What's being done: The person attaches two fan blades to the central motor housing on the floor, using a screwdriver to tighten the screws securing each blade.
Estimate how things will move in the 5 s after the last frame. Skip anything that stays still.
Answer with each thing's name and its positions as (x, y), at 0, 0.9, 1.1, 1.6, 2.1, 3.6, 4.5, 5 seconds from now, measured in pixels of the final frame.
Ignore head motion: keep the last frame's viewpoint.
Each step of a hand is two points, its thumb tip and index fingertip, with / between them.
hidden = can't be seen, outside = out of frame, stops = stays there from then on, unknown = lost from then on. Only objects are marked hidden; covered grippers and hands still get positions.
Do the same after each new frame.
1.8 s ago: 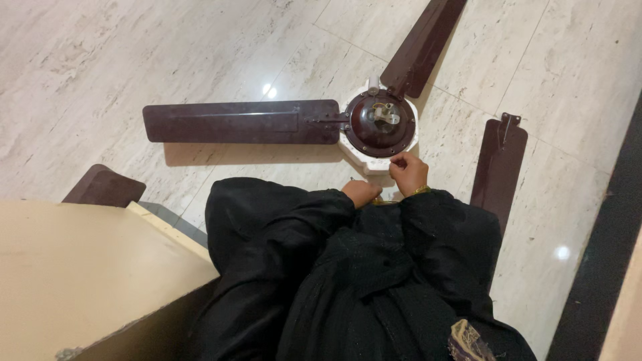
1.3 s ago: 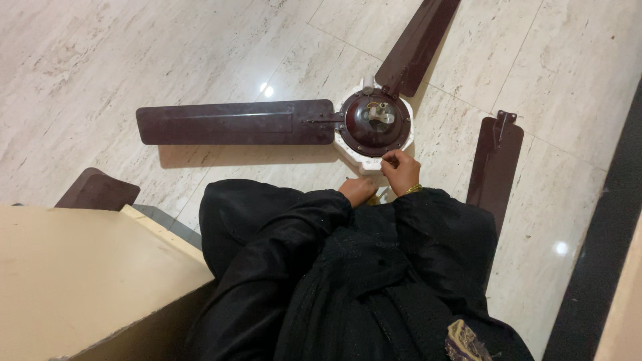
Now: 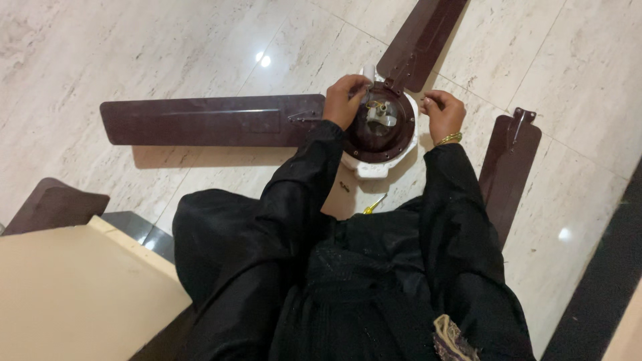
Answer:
small metal screw: (422, 97) (395, 91) (395, 94) stops
left hand: (365, 90)/(368, 83) (378, 91)/(386, 94) (378, 94)/(386, 97) stops
right hand: (427, 99)/(427, 94) (398, 95)/(400, 91) (397, 96)/(400, 94) (391, 98)/(398, 97) (390, 99)/(399, 98) (394, 99)/(400, 94) (396, 96)/(399, 89) (394, 100)/(400, 96)

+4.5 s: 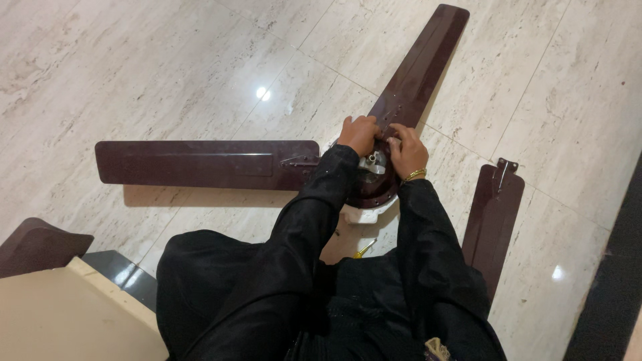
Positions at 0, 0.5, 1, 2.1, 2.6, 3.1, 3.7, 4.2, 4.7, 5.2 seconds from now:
small metal screw: (387, 138) (386, 139) (385, 140) (377, 133) (385, 129) (382, 132) (385, 135) (389, 134) (397, 130) (383, 134)
left hand: (372, 137)/(379, 138) (373, 137)/(379, 139) (371, 140)/(377, 141) (377, 140)/(380, 111) (377, 134)/(378, 130) stops
right hand: (389, 139)/(392, 132) (388, 141)/(394, 137) (385, 142)/(390, 139) (380, 134)/(383, 133) (388, 128)/(392, 130) (390, 136)/(386, 129) (387, 136)/(390, 130) (391, 135)/(395, 128) (402, 131)/(405, 128) (384, 134)/(389, 132)

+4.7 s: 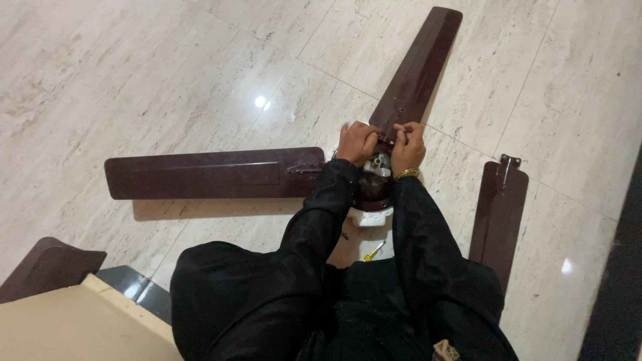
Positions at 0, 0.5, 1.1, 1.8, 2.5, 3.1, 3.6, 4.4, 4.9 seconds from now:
small metal screw: (396, 128) (382, 134) (381, 137) (382, 135) (380, 138) (382, 139) (396, 121) (382, 121) (376, 127)
right hand: (402, 130)/(405, 126) (384, 133)/(389, 131) (382, 137)/(387, 136) (384, 137)/(387, 136) (383, 140)/(386, 135) (385, 141)/(387, 135) (401, 120)/(398, 120) (386, 120)/(386, 120) (380, 125)/(381, 123)

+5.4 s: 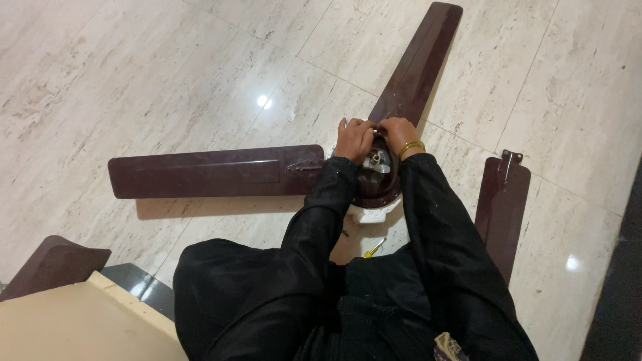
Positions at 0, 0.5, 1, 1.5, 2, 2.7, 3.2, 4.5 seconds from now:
left hand: (371, 131)/(374, 127) (370, 131)/(372, 124) (370, 131)/(374, 124) (373, 134)/(372, 119) (374, 135)/(370, 109) stops

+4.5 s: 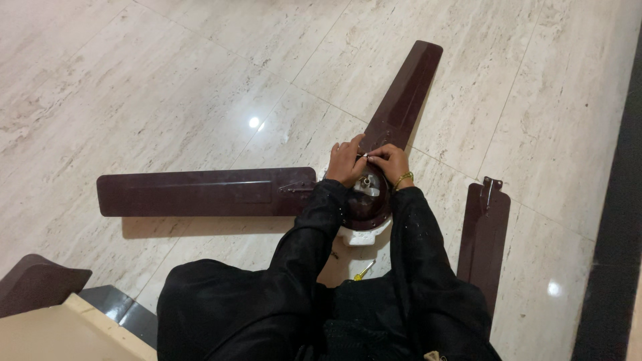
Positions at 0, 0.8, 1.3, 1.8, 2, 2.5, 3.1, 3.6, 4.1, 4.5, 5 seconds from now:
yellow-handled screwdriver: (363, 273) (363, 273) (363, 273) (357, 271) (356, 254) (335, 244) (433, 187) (408, 157) (404, 155) stops
small metal screw: (366, 155) (381, 158) stops
left hand: (364, 159)/(362, 135) (315, 185)/(317, 173) (319, 234)/(316, 223) (326, 246)/(326, 235) (337, 249)/(339, 230) (335, 242)/(332, 238) (326, 220)/(326, 216) (334, 231)/(325, 203) stops
right hand: (371, 159)/(372, 155) (414, 168)/(407, 175) (371, 236)/(392, 236) (375, 246)/(377, 243) (376, 231)/(375, 227) (345, 234)/(340, 227) (441, 174)/(450, 164) (416, 148)/(428, 132) (408, 149)/(421, 130) (411, 142)/(410, 128) (400, 143)/(409, 133)

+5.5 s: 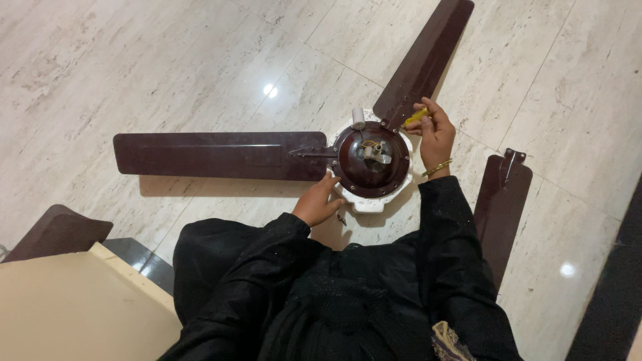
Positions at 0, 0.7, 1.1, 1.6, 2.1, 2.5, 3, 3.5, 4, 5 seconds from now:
left hand: (341, 202)/(336, 176) (342, 202)/(336, 175) (341, 199)/(336, 175) (341, 200)/(336, 176) (340, 198)/(335, 175) (339, 198)/(335, 175) (339, 196)/(334, 174) (336, 187)/(330, 168) (333, 186)/(329, 167) (339, 190)/(331, 165)
right hand: (424, 116)/(425, 99) (421, 118)/(424, 100) (408, 120)/(419, 110) (419, 121)/(419, 105) (413, 119)/(425, 118) (430, 120)/(434, 100) (423, 118)/(432, 112) (426, 121)/(431, 117) (424, 121)/(427, 106) (416, 113)/(420, 96)

